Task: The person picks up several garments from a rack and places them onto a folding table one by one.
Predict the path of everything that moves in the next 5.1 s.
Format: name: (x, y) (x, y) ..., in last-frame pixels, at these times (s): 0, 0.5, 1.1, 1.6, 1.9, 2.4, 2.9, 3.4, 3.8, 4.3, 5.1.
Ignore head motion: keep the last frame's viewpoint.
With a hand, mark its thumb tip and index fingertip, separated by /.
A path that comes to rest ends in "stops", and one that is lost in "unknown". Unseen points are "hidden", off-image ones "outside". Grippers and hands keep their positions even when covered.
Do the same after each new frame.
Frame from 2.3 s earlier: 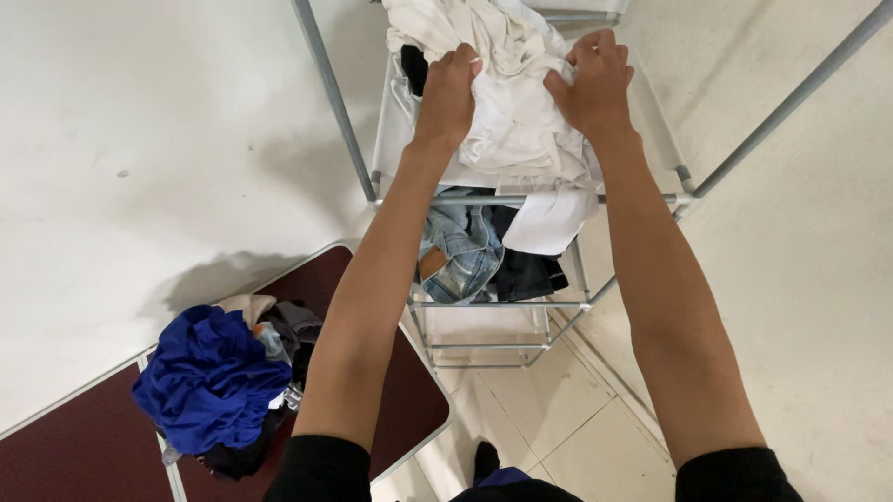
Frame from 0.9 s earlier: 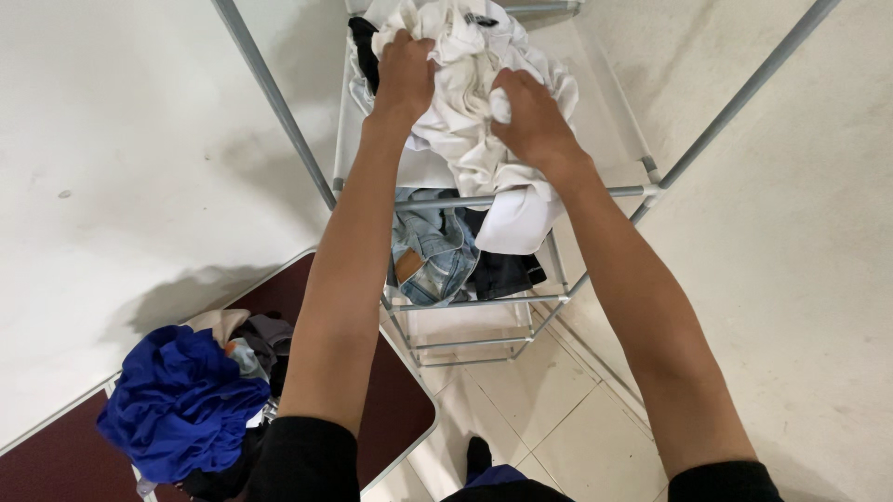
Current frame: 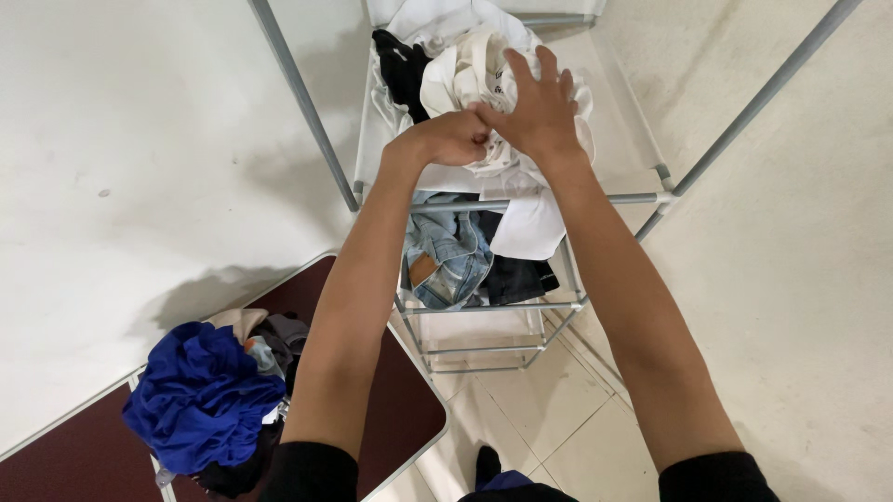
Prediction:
cream-white garment: (477, 91) (480, 92) (520, 93) (506, 97) (519, 96) (550, 72) (576, 76) (556, 81) (520, 91) (487, 107) (322, 214)
bundle of white shirt and black garment: (426, 63) (426, 63) (450, 79) (440, 87) (451, 91) (469, 99) (449, 94) stops
left hand: (479, 155)/(469, 155) (429, 72)/(434, 71) (453, 96)/(424, 67) (433, 114)/(412, 89) (425, 109)/(423, 105) (440, 114)/(434, 110) (539, 180)/(531, 157) (544, 116)/(509, 79) (527, 124)/(479, 39) (493, 131)/(449, 47) (350, 249)/(302, 178)
right hand: (476, 115)/(508, 55) (499, 128)/(498, 62) (554, 104)/(542, 50) (515, 132)/(514, 93) (536, 115)/(528, 81) (580, 80)/(599, 10) (601, 70)/outside (579, 75)/(611, 11) (530, 83)/(573, 20) (487, 105)/(514, 55) (338, 242)/(355, 182)

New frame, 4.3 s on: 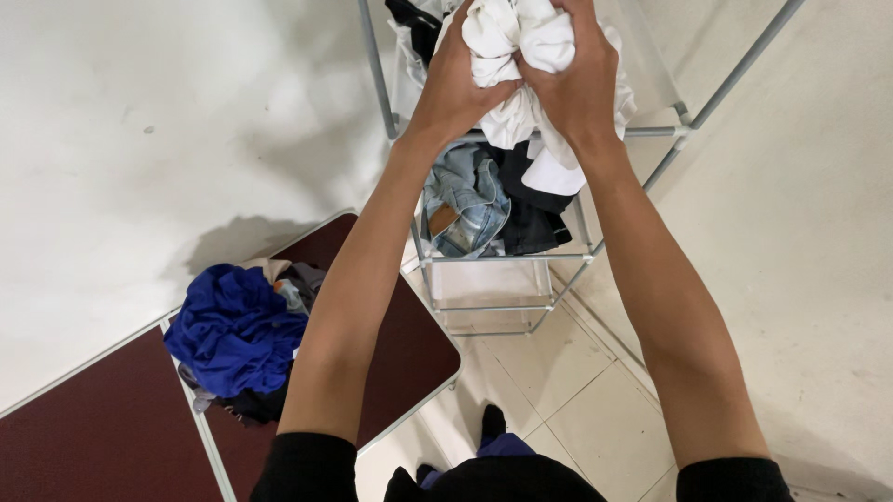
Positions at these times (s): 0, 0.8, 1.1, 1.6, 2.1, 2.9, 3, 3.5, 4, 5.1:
cream-white garment: (516, 59) (327, 175) (224, 246) (169, 326) (188, 342) (194, 365) (196, 366) (195, 377) (196, 374) (208, 345)
left hand: (520, 85)/outside (370, 203)/(325, 127) (269, 254)/(206, 201) (199, 332)/(149, 303) (222, 330)/(205, 322) (242, 348)/(214, 336) (245, 353)/(216, 341) (247, 364)/(215, 357) (245, 363)/(209, 353) (331, 292)/(326, 285)
right hand: (517, 56)/outside (359, 194)/(378, 133) (274, 232)/(261, 199) (201, 313)/(197, 292) (220, 361)/(209, 315) (249, 376)/(232, 329) (252, 380)/(236, 335) (255, 390)/(235, 347) (256, 387)/(235, 342) (338, 280)/(339, 259)

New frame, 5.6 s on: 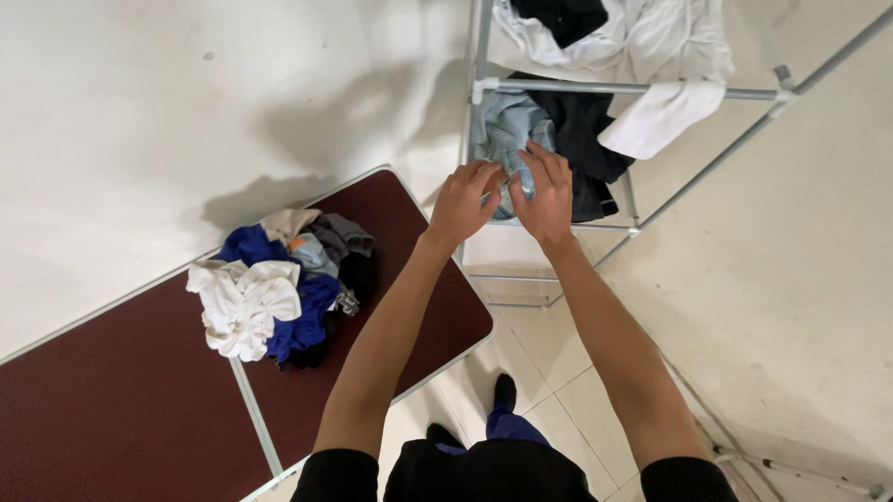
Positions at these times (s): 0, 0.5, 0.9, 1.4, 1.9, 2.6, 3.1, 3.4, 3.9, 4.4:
bundle of white shirt and black garment: (614, 31) (614, 31) (614, 31) (614, 31) (614, 31) outside outside outside outside outside
left hand: (496, 189)/(497, 166) (553, 147)/(557, 121) (581, 85)/(585, 58) (583, 6)/outside outside outside outside outside outside outside
right hand: (518, 174)/(521, 153) (601, 147)/(610, 119) (635, 105)/(646, 74) (669, 17)/outside outside outside outside outside outside (622, 0)/outside

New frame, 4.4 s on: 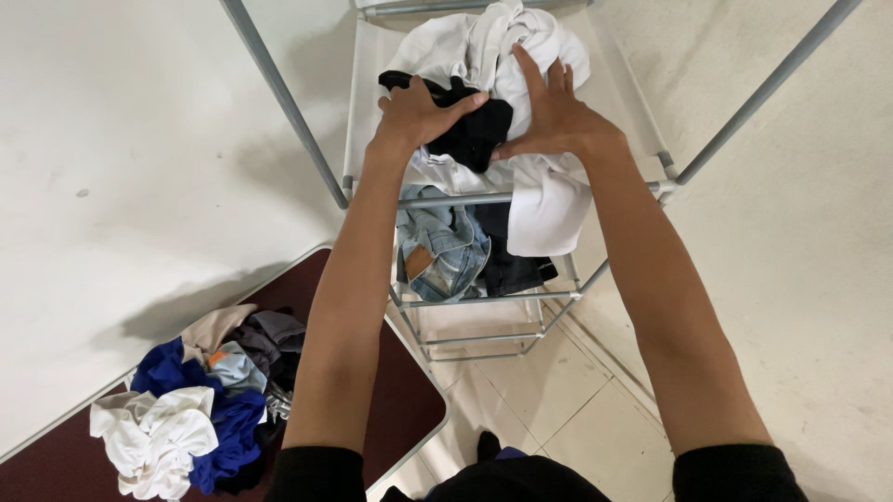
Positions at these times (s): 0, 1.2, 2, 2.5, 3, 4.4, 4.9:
left hand: (485, 108)/(418, 89) (482, 121)/(431, 90) (483, 111)/(448, 81) (476, 105)/(450, 77) (479, 106)/(454, 79) (474, 122)/(444, 116) (481, 103)/(448, 85)
right hand: (498, 168)/(517, 49) (504, 148)/(525, 65) (517, 117)/(527, 53) (520, 115)/(529, 42) (508, 86)/(526, 38) (497, 124)/(511, 66) (509, 106)/(526, 43)

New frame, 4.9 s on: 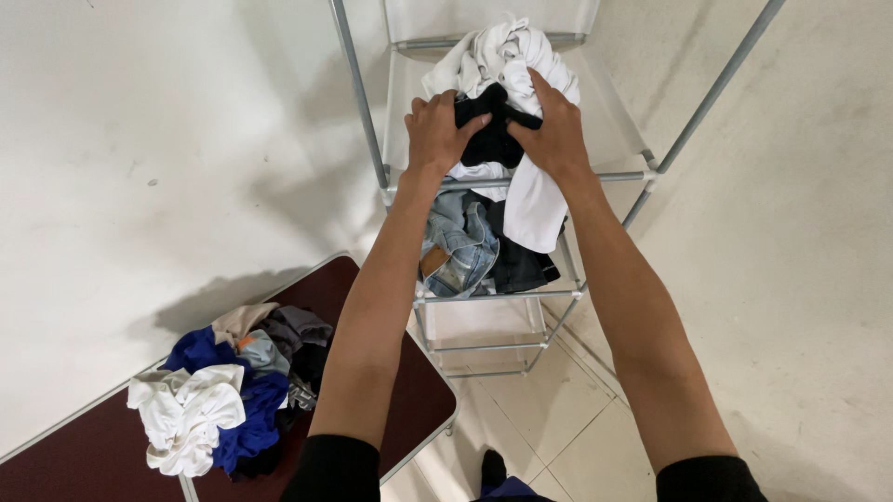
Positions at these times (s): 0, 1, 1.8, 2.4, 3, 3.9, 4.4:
bundle of white shirt and black garment: (497, 106) (498, 141) (481, 232) (452, 281) (327, 361) (172, 411) (188, 411)
left hand: (488, 120)/(457, 103) (485, 147)/(451, 119) (467, 248)/(437, 219) (440, 301)/(408, 273) (320, 383)/(284, 368) (171, 429)/(129, 429) (189, 426)/(152, 428)
right hand: (514, 124)/(532, 67) (512, 157)/(535, 95) (495, 261)/(510, 206) (467, 311)/(478, 257) (350, 382)/(342, 331) (202, 419)/(180, 373) (213, 416)/(197, 377)

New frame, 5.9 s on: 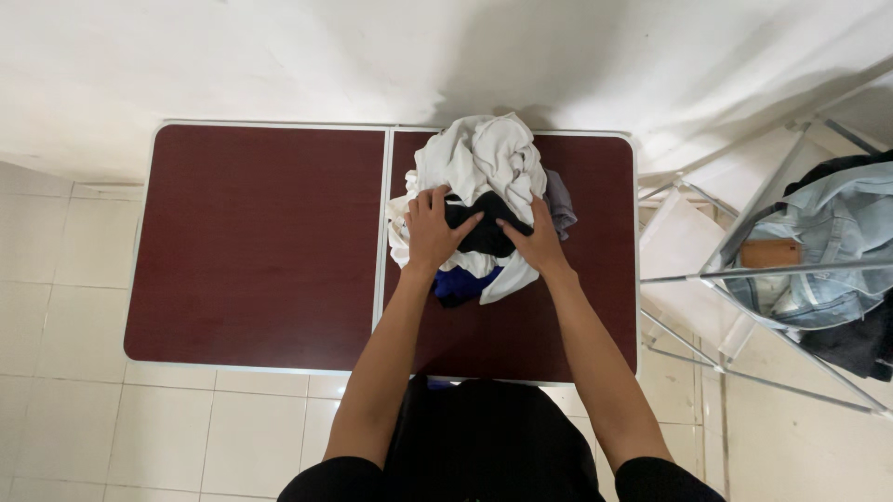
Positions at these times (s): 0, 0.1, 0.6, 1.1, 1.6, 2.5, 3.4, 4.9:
cream-white garment: (405, 234) (405, 234) (405, 234) (405, 234) (413, 251) (393, 231) (426, 270) (394, 255)
bundle of white shirt and black garment: (486, 198) (484, 200) (485, 204) (484, 204) (489, 214) (491, 223) (492, 230) (458, 215)
pile of blue, grey and dark clothes: (460, 283) (460, 283) (460, 283) (460, 283) (460, 283) (462, 304) (456, 316) (422, 301)
left hand: (479, 218)/(447, 189) (479, 221)/(446, 192) (480, 222)/(448, 192) (438, 197)/(422, 177) (423, 217)/(403, 212) (496, 233)/(459, 188) (469, 248)/(424, 218) (428, 225)/(380, 209)
right hand: (497, 224)/(520, 191) (497, 224)/(520, 189) (499, 229)/(527, 190) (520, 209)/(555, 170) (517, 209)/(551, 173) (507, 221)/(542, 179) (499, 243)/(541, 211) (472, 218)/(503, 192)

